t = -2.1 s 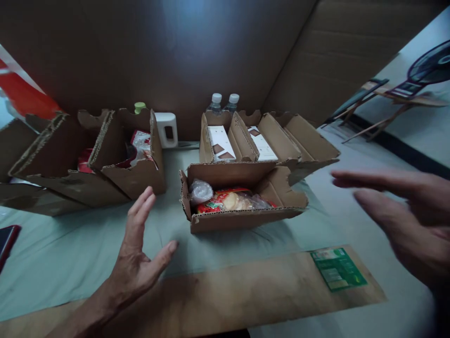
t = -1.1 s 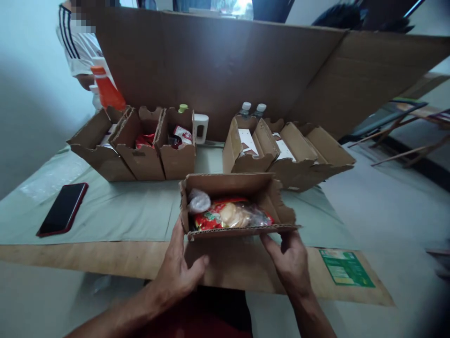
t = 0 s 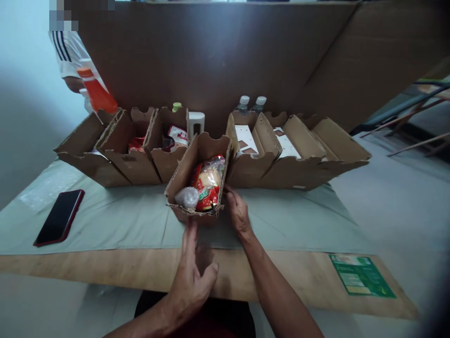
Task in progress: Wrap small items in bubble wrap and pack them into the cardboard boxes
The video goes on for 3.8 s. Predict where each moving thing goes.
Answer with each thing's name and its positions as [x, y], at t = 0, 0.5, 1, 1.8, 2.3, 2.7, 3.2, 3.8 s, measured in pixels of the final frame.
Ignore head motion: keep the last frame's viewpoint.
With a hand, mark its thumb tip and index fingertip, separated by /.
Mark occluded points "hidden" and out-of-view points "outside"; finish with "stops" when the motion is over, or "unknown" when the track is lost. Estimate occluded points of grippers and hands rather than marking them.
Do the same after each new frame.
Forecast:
cardboard box with cracker packet: [202, 180] [212, 152] [215, 142] stops
cardboard box with maroon and white pouch: [170, 144] [170, 144] [170, 144] [171, 143] [177, 196] [224, 213] [233, 194] [224, 187]
maroon and white snack pouch: [176, 138] [176, 138] [176, 138] [176, 138] [176, 138] [176, 138] [176, 138] [213, 191]
left hand: [210, 259]/[195, 222] [227, 203]/[213, 178] [193, 231]/[196, 211] [153, 237]/[159, 228] [140, 238]/[133, 222] [164, 233]/[152, 203] [189, 227]/[183, 202] [186, 220]/[186, 211]
right hand: [229, 191]/[222, 184] [237, 191]/[231, 190] [210, 190]/[205, 187] [176, 160]/[175, 146] [198, 229]/[194, 231] [262, 252]/[270, 222] [263, 213]/[268, 196] [224, 189]/[225, 193]

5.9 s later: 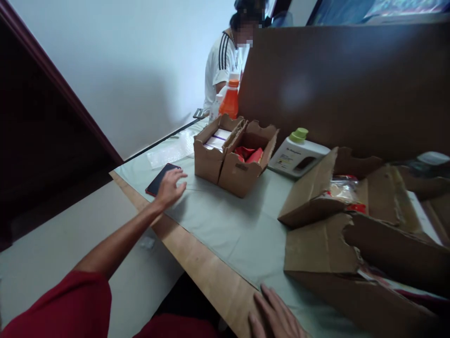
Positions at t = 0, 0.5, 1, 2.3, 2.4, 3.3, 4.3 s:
bubble wrap sheet: [171, 150] [179, 146] [167, 154] [231, 301] [232, 307] [248, 260] [246, 272]
left hand: [185, 183]/[190, 178] [185, 155]/[182, 151] [157, 166]/[158, 170] [197, 325]/[206, 308] [201, 315]/[210, 307] [217, 302]/[230, 289] [223, 276]/[233, 266]

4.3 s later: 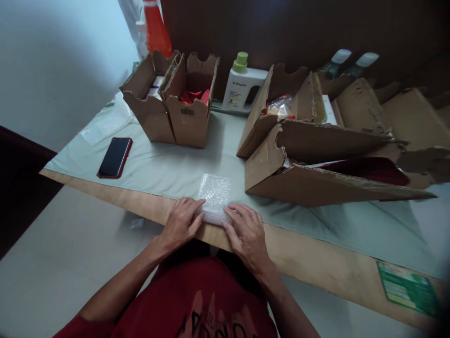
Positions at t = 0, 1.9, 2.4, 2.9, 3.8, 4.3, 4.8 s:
cardboard box with maroon and white pouch: [330, 167] [330, 167] [330, 167] [330, 167] [325, 200] [304, 198] [207, 163]
bubble wrap sheet: [214, 201] outside [346, 188] [306, 195] [250, 102] stops
left hand: [199, 213]/[206, 203] [292, 182]/[323, 173] [284, 181]/[308, 190] [287, 181]/[307, 190] [273, 219]/[259, 182] [247, 224]/[230, 182] [197, 228]/[179, 202]
right hand: [225, 221]/[220, 211] outside [377, 161]/[379, 174] [331, 178]/[323, 177] [335, 225]/[333, 218] [324, 217]/[331, 202] [245, 158]/[250, 138]

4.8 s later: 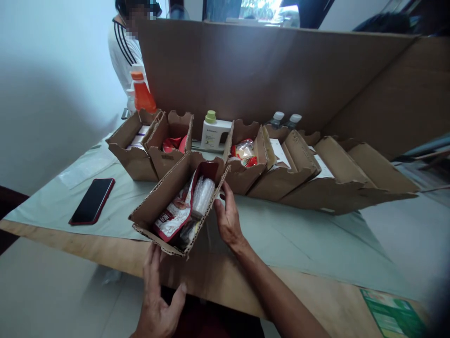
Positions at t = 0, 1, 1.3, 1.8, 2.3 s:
cardboard box with maroon and white pouch: [183, 205] [212, 150] stops
cardboard box with red snack bags: [172, 144] [172, 144] [172, 144] [172, 184] [219, 226]
left hand: [177, 277]/[157, 247] [224, 223]/[219, 198] [179, 248]/[185, 236] [132, 245]/[129, 230] [173, 247]/[169, 227]
right hand: [217, 197]/[220, 178] [228, 198]/[223, 197] [184, 177]/[182, 155] [186, 210]/[182, 215] [262, 271]/[267, 235]

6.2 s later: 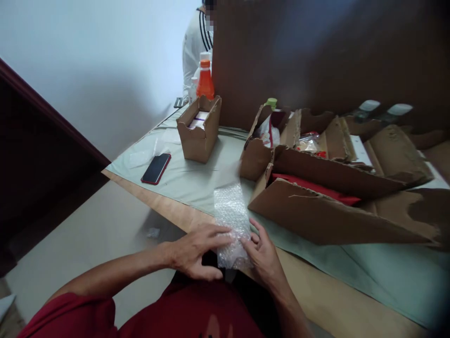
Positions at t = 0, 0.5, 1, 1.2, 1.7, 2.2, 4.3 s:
bubble wrap sheet: [232, 223] [222, 209] [222, 201] [219, 203] [221, 207] [222, 214] [449, 146]
left hand: [219, 276]/[237, 242] [214, 210]/[222, 198] [203, 234]/[210, 224] [205, 222]/[206, 207] [205, 233]/[212, 223] [207, 234]/[214, 222] [279, 202]/[298, 204]
right hand: [241, 234]/[246, 219] [228, 242]/[227, 226] [246, 248]/[234, 234] [232, 247]/[227, 230] [225, 234]/[219, 231] [226, 236]/[219, 229] [427, 205]/[398, 194]

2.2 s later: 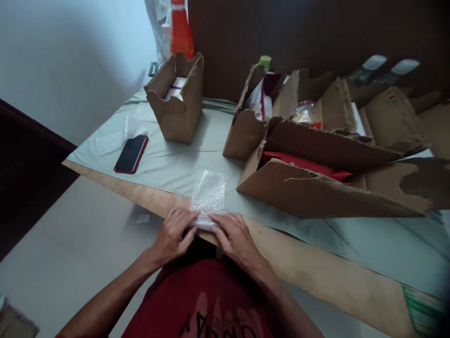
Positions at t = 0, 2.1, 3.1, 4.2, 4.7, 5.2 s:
cardboard box with red snack bags: [318, 173] [318, 173] [318, 173] [230, 182] [220, 171] [211, 152]
bubble wrap sheet: [208, 203] outside [196, 157] stops
left hand: [194, 224]/[201, 211] [272, 185]/[294, 186] [253, 191]/[246, 156] [191, 181]/[187, 162] unknown
right hand: [215, 223]/[207, 217] outside/[411, 168] unknown

